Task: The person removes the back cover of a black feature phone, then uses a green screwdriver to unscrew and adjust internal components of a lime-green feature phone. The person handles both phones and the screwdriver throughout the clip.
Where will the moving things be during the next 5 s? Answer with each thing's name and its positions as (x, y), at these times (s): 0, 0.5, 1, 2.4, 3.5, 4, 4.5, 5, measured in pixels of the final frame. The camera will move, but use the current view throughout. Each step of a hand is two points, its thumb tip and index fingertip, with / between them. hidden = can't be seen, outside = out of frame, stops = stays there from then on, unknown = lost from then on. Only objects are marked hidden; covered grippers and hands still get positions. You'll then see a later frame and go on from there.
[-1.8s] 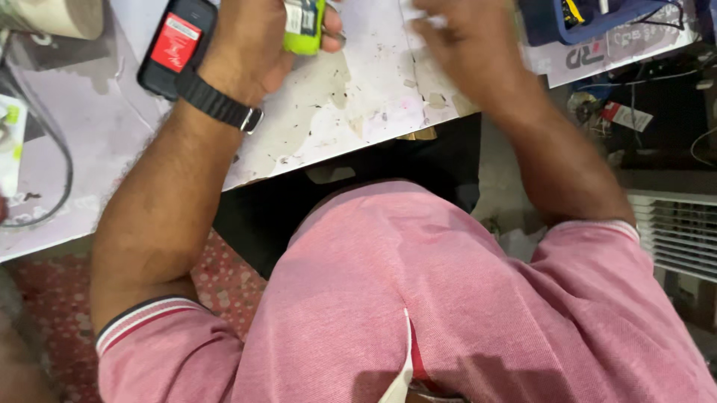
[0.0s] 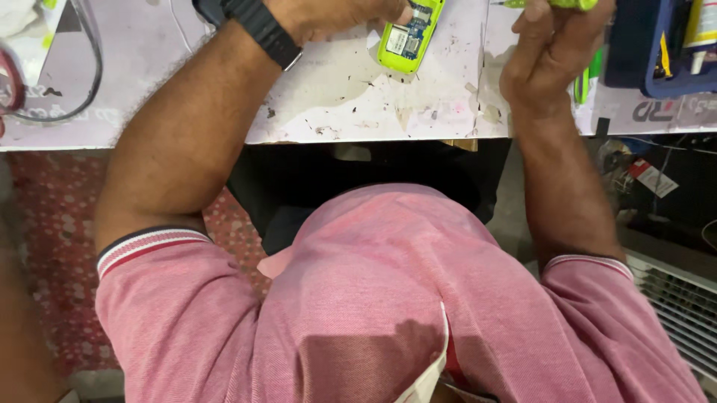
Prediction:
lime-green feature phone: (411, 27) (416, 18) (408, 12) (408, 63) (409, 59) (408, 58) (411, 60) (410, 64)
green screwdriver: (551, 3) outside outside (476, 5) hidden (456, 4) (458, 2) outside
left hand: (403, 11)/(394, 15) (404, 4)/outside (417, 0)/outside (409, 67)/(387, 33) (415, 56)/(403, 19) (418, 50)/(408, 24) (416, 53)/(401, 25) (418, 53)/outside

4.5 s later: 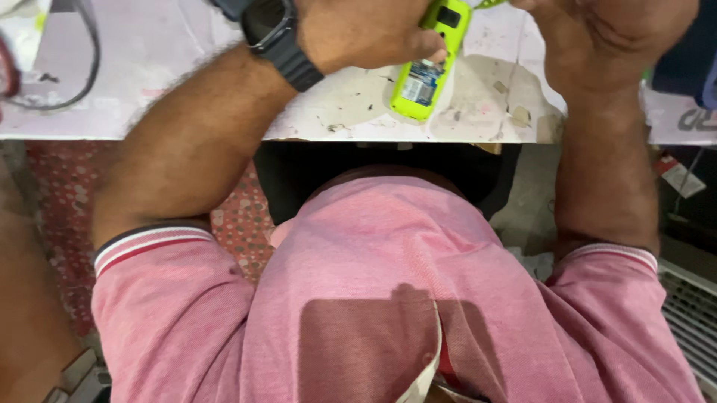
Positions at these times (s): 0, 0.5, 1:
green screwdriver: (493, 3) outside (503, 1)
left hand: (438, 53)/(424, 18) (440, 55)/outside (439, 54)/(425, 16)
right hand: (527, 1)/(555, 13) (516, 4)/outside outside/(548, 5)

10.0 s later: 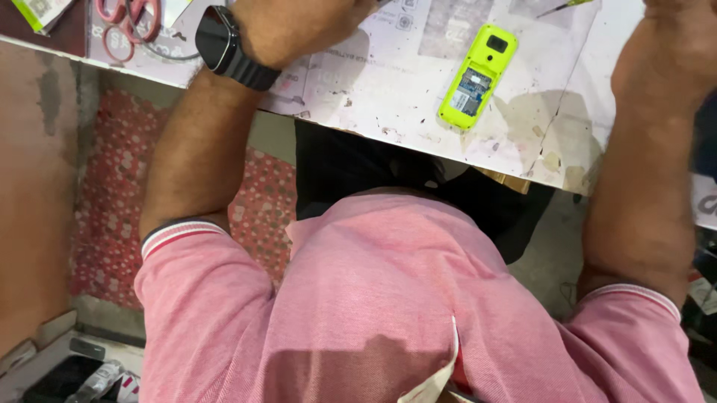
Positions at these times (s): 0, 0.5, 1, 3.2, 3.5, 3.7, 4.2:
lime-green feature phone: (477, 77) (477, 77) (477, 77) (489, 89) (486, 92) (489, 91) (493, 93)
green screwdriver: (574, 3) (570, 9) (567, 15) hidden (520, 45) (546, 47) (539, 35)
right hand: outside/(629, 20) outside/(630, 19) (609, 2)/(625, 33) unknown

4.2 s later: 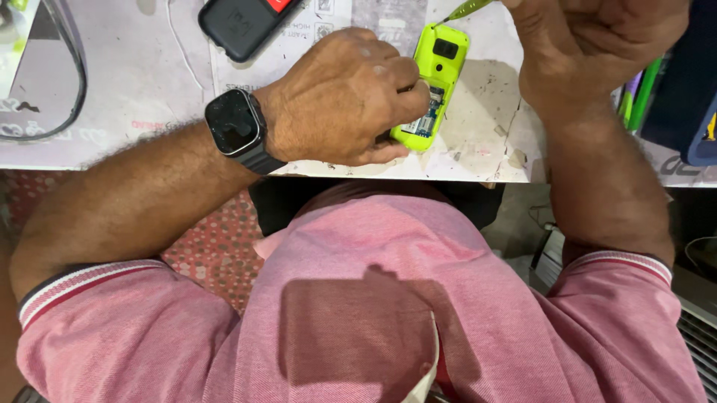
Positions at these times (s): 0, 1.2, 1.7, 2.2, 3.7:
left hand: (396, 151)/(404, 107) (402, 149)/(414, 98) (405, 145)/(420, 85) (405, 150)/(419, 87) (399, 157)/(422, 92)

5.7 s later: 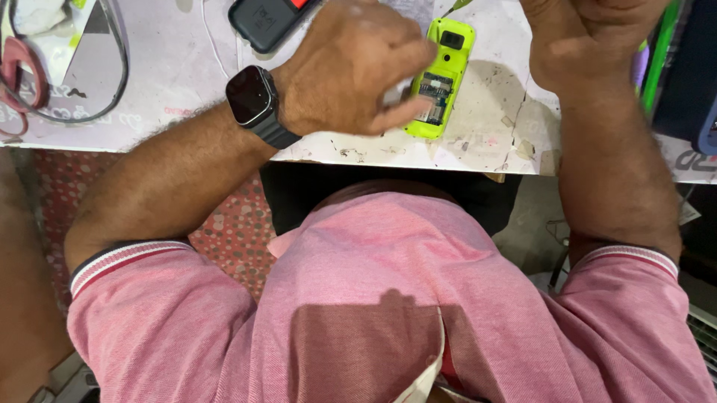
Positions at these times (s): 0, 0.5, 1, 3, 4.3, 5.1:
left hand: (417, 106)/(417, 59) (405, 59)/(406, 28) (414, 123)/(405, 81) (414, 124)/(405, 80) (417, 120)/(417, 78) (416, 122)/(416, 80)
right hand: outside/(534, 5) outside/(561, 19) outside/(528, 18) (490, 14)/(532, 21) outside/(535, 19) outside/(543, 19)

